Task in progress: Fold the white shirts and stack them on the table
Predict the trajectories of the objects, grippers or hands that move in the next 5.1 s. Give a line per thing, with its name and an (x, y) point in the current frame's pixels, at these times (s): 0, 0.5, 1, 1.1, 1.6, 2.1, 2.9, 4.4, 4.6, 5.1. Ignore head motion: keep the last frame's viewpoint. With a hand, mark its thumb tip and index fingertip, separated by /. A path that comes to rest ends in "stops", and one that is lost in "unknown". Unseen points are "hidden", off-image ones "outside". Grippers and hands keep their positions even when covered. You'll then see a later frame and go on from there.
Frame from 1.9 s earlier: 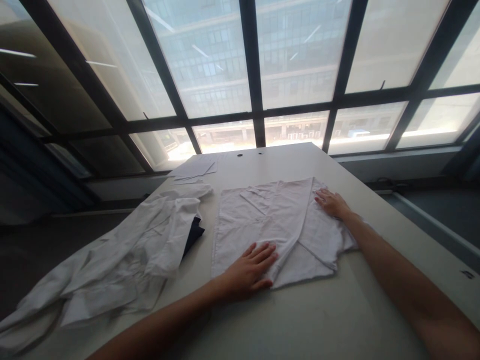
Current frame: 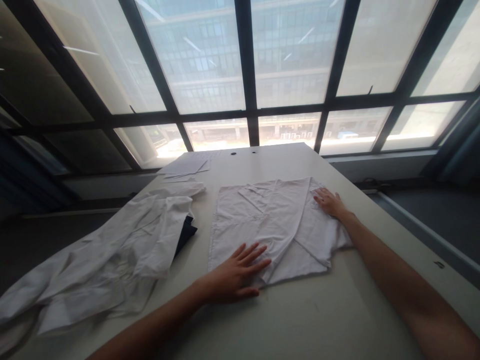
white shirt: (275, 229) (275, 229) (275, 231) (276, 231) (279, 220) (277, 213) stops
left hand: (258, 297)/(272, 263) (215, 312)/(234, 290) (206, 284)/(234, 282) (207, 283)/(235, 282) (215, 257)/(220, 262) (223, 223)/(216, 233) (222, 226)/(217, 231) (285, 232)/(289, 218) stops
right hand: (315, 196)/(313, 190) (353, 227)/(344, 217) (375, 240)/(358, 232) (374, 239)/(359, 234) (369, 221)/(366, 219) (342, 205)/(343, 206) (341, 208)/(341, 208) (287, 227)/(285, 213) (304, 223)/(301, 209) (327, 216)/(325, 203)

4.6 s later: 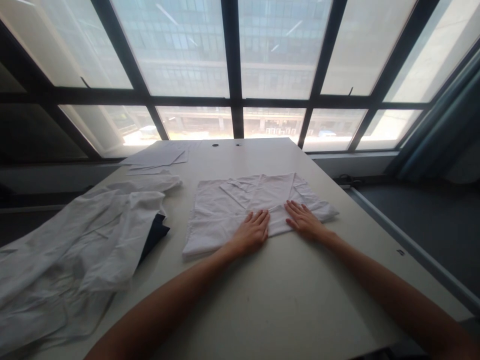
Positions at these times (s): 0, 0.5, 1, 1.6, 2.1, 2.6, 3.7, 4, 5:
white shirt: (259, 209) (259, 209) (259, 209) (258, 211) (262, 222) (264, 219) (262, 222) (265, 221) (264, 230)
left hand: (268, 229)/(271, 216) (268, 231)/(270, 217) (217, 247)/(213, 228) (208, 270)/(211, 241) (200, 269)/(208, 246) (216, 251)/(218, 229) (210, 187)/(208, 187) (203, 180)/(201, 180) (191, 224)/(200, 221)
right hand: (287, 220)/(284, 205) (309, 212)/(307, 199) (309, 213)/(309, 199) (313, 215)/(314, 203) (322, 218)/(322, 205) (305, 209)/(308, 201) (302, 183)/(298, 183) (308, 180)/(305, 181) (320, 204)/(316, 204)

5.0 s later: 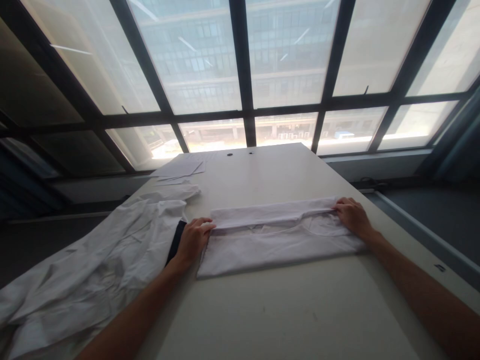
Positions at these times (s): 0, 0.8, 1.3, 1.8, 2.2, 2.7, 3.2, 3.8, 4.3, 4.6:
left hand: (209, 230)/(217, 227) (254, 216)/(256, 207) (289, 228)/(290, 217) (289, 227)/(291, 217) (289, 228)/(290, 216) (291, 231)/(294, 222) (276, 222)/(272, 210) (230, 211)/(224, 203) (290, 226)/(284, 213) (291, 229)/(288, 217)
right hand: (338, 209)/(333, 210) (306, 199)/(303, 195) (294, 207)/(299, 199) (320, 199)/(329, 192) (297, 211)/(297, 205) (292, 211)/(288, 203) (291, 219)/(288, 208) stops

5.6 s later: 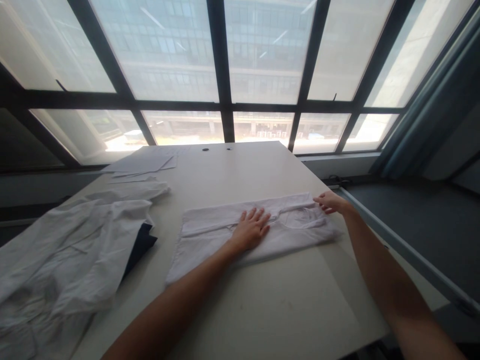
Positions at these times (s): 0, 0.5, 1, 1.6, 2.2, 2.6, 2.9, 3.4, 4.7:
white shirt: (253, 233) (255, 230) (249, 233) (241, 236) (242, 235) (241, 232) (242, 233) (241, 234) (237, 232)

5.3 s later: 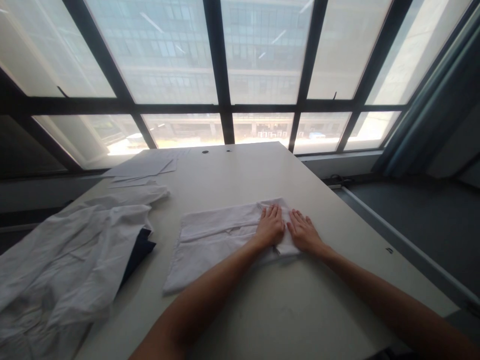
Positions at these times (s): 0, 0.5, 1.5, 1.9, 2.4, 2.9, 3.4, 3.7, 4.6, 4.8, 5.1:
white shirt: (234, 239) (234, 239) (234, 239) (234, 239) (234, 239) (234, 239) (234, 239) (240, 246) (265, 234) (266, 234) (262, 235)
left hand: (284, 221)/(282, 208) (286, 224)/(285, 207) (285, 221)/(282, 209) (306, 243)/(305, 223) (309, 256)/(307, 235) (309, 270)/(312, 252) (184, 246)/(184, 234) (183, 254)/(182, 247) (252, 228)/(252, 220) (253, 225)/(250, 219) (234, 202)/(234, 202)
right hand: (289, 223)/(289, 213) (274, 207)/(271, 201) (300, 226)/(294, 213) (303, 220)/(296, 211) (275, 223)/(271, 211) (272, 209)/(272, 200) (273, 210)/(272, 202) (273, 210)/(273, 203) (272, 210)/(271, 202) (272, 210)/(271, 202) (268, 209)/(266, 208)

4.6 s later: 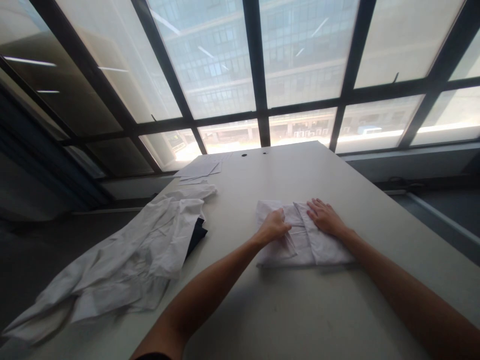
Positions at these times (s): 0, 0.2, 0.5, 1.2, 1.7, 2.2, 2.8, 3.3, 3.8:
left hand: (287, 228)/(287, 220) (288, 225)/(285, 218) (269, 201)/(269, 201) (280, 203)/(281, 199) (286, 200)/(287, 200) (287, 200)/(289, 200) (288, 203)/(293, 200) (289, 205)/(292, 201) (297, 231)/(293, 217)
right hand: (309, 211)/(307, 204) (308, 212)/(307, 204) (304, 210)/(302, 209) (293, 252)/(289, 237) (303, 252)/(296, 246) (307, 254)/(298, 252) (307, 257)/(302, 258) (310, 258)/(306, 261) (290, 262)/(284, 262)

